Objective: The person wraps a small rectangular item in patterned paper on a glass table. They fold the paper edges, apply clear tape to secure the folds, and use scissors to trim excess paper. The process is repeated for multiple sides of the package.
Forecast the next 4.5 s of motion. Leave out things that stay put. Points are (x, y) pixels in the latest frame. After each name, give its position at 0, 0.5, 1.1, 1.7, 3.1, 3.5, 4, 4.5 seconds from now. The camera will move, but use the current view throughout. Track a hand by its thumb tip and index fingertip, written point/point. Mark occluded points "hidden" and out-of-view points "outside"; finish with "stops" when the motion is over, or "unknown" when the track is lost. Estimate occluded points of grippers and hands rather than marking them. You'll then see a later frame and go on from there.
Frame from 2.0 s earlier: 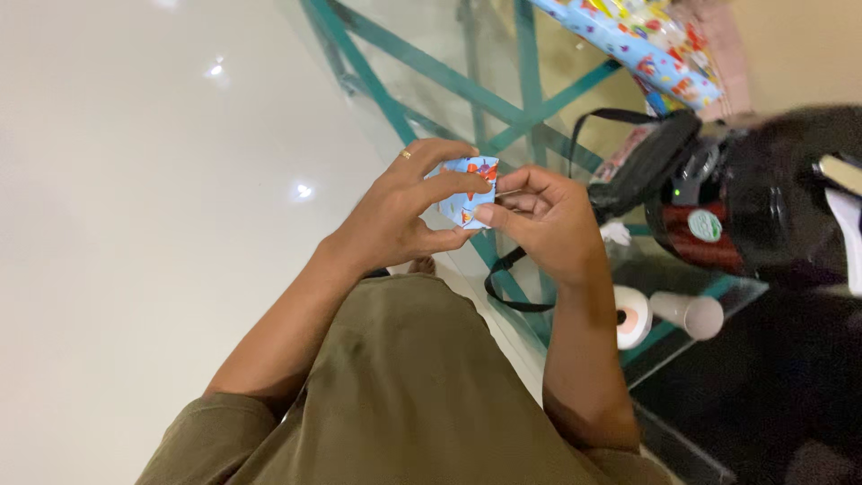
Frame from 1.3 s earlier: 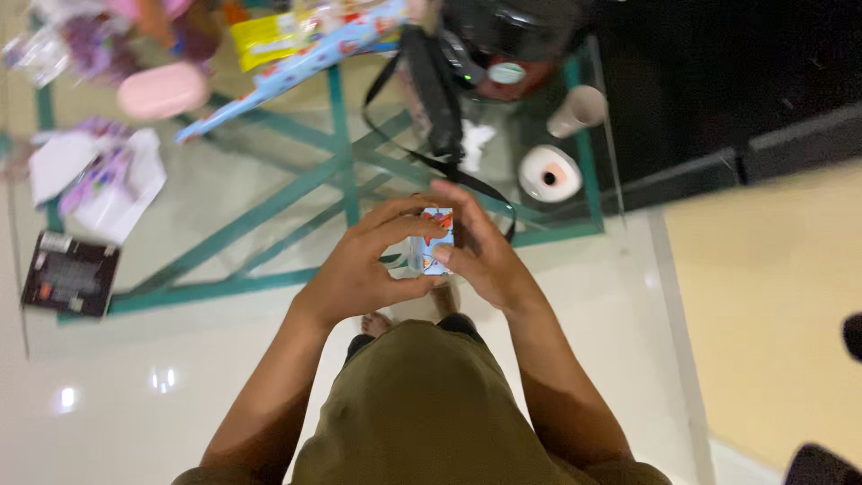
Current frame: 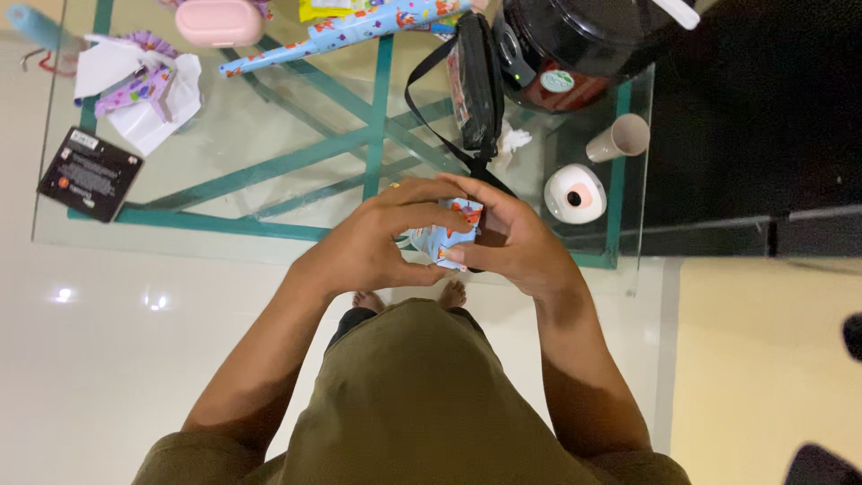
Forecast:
small package in blue patterned paper: (447, 233) (401, 199) (387, 227) (353, 252) (330, 232) (327, 227) (323, 225) (321, 222)
left hand: (441, 276)/(463, 224) (394, 242)/(352, 202) (393, 293)/(314, 249) (362, 274)/(343, 248) (337, 247)/(312, 227) (331, 241)/(310, 226) (325, 238)/(306, 228) (322, 236)/(300, 225)
right hand: (453, 256)/(442, 179) (466, 215)/(434, 198) (425, 209)/(409, 198) (383, 260)/(363, 179) (343, 238)/(327, 213) (343, 231)/(325, 205) (340, 220)/(342, 195) (343, 222)/(338, 201)

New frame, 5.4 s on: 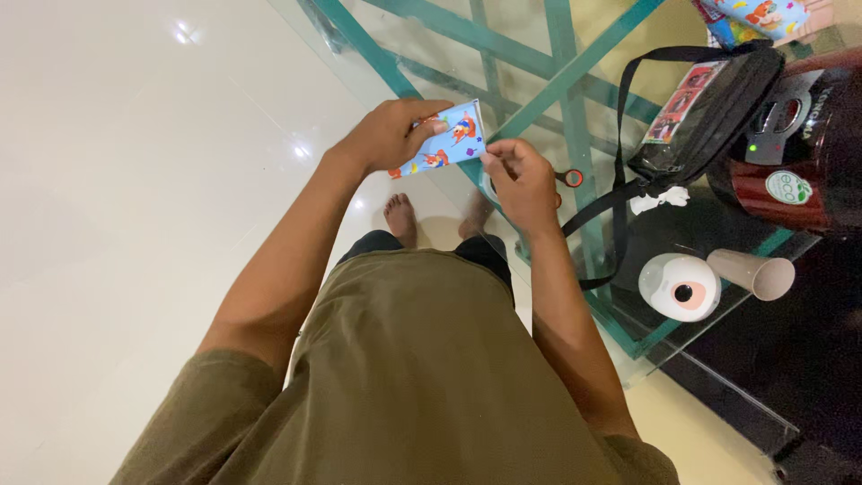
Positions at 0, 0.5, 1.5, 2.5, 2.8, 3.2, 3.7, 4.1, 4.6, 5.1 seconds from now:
small package in blue patterned paper: (442, 139) (433, 123) (431, 118) (422, 129) stops
scissors with black and orange handles: (564, 181) (544, 161) (494, 203) (448, 180) stops
left hand: (441, 125)/(456, 105) (434, 109)/(434, 94) (434, 157)/(450, 128) (430, 162)/(445, 145) (428, 163)/(443, 148) (425, 164)/(443, 150) (427, 163)/(442, 149) (426, 163)/(449, 127) (444, 155)/(443, 167) (444, 151)/(432, 163)
right hand: (486, 156)/(489, 150) (548, 189)/(561, 161) (497, 213)/(493, 191) (448, 196)/(437, 199) (450, 196)/(439, 198) (445, 194)/(440, 202) (448, 197)/(438, 197) (447, 198)/(439, 197) (447, 201)/(441, 202) (447, 205)/(440, 203)

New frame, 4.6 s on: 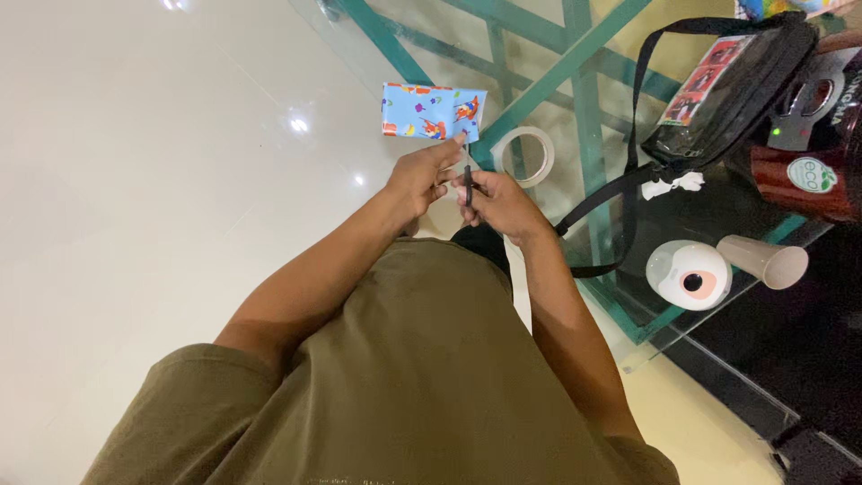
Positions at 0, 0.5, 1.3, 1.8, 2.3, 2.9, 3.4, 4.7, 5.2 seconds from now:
small package in blue patterned paper: (432, 112) (429, 116) (434, 114) (435, 115) (438, 114) (440, 115) (460, 121) stops
scissors with black and orange handles: (467, 171) (466, 175) (464, 174) (466, 172) (467, 170) (470, 168) (474, 162) (478, 155) (480, 153)
left hand: (457, 142)/(455, 154) (457, 138)/(444, 150) (460, 139)/(448, 150) (461, 139)/(450, 152) (463, 140)/(453, 150) (456, 164)/(445, 160) (455, 153)/(467, 92) stops
right hand: (459, 191)/(453, 191) (459, 195)/(452, 192) (458, 188)/(453, 196) (456, 189)/(455, 195) (456, 189)/(453, 192) (463, 186)/(459, 187) (466, 186)/(461, 179) (468, 180)/(463, 171) (468, 176)/(463, 168)

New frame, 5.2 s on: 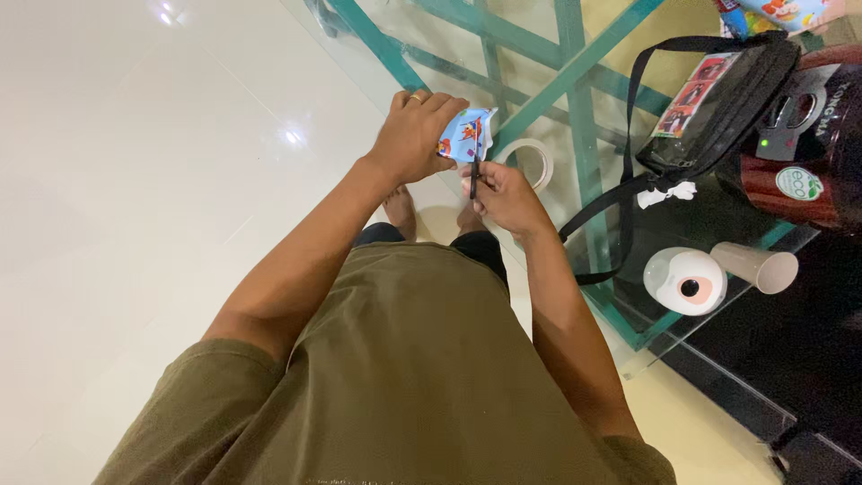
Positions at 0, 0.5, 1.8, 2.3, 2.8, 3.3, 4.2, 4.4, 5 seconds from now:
small package in blue patterned paper: (454, 133) (457, 137) (457, 137) (457, 143) (458, 146) (459, 148) (449, 130) (449, 128) (411, 111)
scissors with black and orange handles: (475, 162) (476, 163) (479, 159) (479, 163) (479, 162) (480, 168) (567, 117) (566, 116) (574, 114)
small scrap of wrapping paper: hidden hidden hidden hidden hidden (486, 125) (587, 101) (598, 98) (598, 98)
left hand: (451, 165)/(464, 102) (453, 168)/(470, 111) (457, 167)/(472, 113) (456, 166)/(472, 119) (454, 171)/(474, 121) (449, 173)/(474, 125) (469, 158)/(450, 98) (470, 156)/(445, 96) (426, 135)/(424, 96)
right hand: (464, 184)/(459, 177) (465, 184)/(460, 174) (473, 176)/(467, 176) (475, 175)/(466, 171) (475, 173)/(470, 175) (476, 171)/(469, 171) (566, 139)/(579, 120) (564, 140)/(583, 116) (513, 145)/(530, 108)

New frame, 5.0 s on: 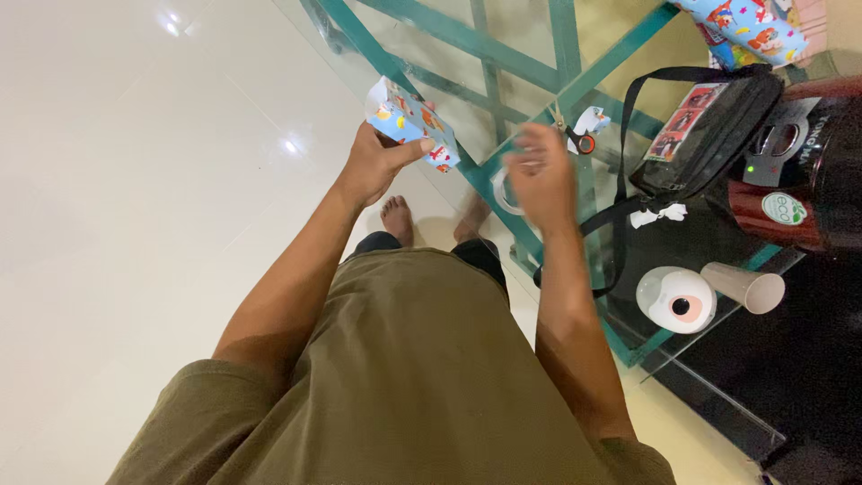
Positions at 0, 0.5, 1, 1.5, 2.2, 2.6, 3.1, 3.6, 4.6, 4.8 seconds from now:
small package in blue patterned paper: (411, 123) (456, 146) (464, 147) (466, 147) (472, 140) stops
left hand: (426, 146)/(424, 108) (467, 178)/(437, 118) (455, 159)/(452, 119) (450, 163)/(450, 130) (451, 158)/(434, 136) (454, 153)/(440, 133) (451, 156)/(449, 135) (448, 155)/(454, 139) (448, 156)/(456, 144) (449, 152)/(457, 136)
right hand: (509, 158)/(526, 123) (464, 167)/(467, 131) (491, 176)/(478, 149) (482, 150)/(484, 133) (506, 161)/(513, 146) (489, 156)/(501, 141) (487, 162)/(486, 139) stops

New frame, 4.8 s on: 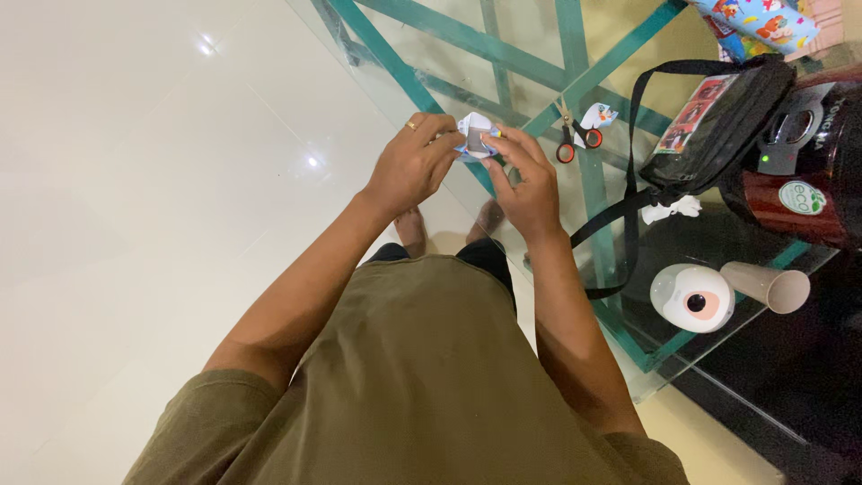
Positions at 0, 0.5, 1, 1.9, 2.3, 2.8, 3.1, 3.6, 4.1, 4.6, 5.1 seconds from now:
small package in blue patterned paper: (475, 137) (473, 137) (476, 139) (478, 144) (467, 154) (464, 158) (468, 150) (477, 152) (477, 152) (477, 155) (488, 152)
left hand: (454, 154)/(462, 138) (455, 156)/(460, 137) (462, 157)/(461, 146) (459, 150)/(462, 145) (457, 160)/(452, 140) (453, 163)/(451, 144) (459, 156)/(454, 135) (472, 160)/(464, 143) (462, 151)/(463, 147) (463, 153)/(460, 154) (471, 152)/(462, 158)
right hand: (487, 163)/(487, 138) (489, 162)/(485, 137) (484, 162)/(484, 146) (490, 149)/(491, 130) (480, 162)/(483, 136) (475, 169)/(481, 144) (475, 161)/(479, 141) (472, 148)/(480, 145) (472, 146)/(480, 145) (479, 152)/(482, 147) (477, 161)/(525, 120)

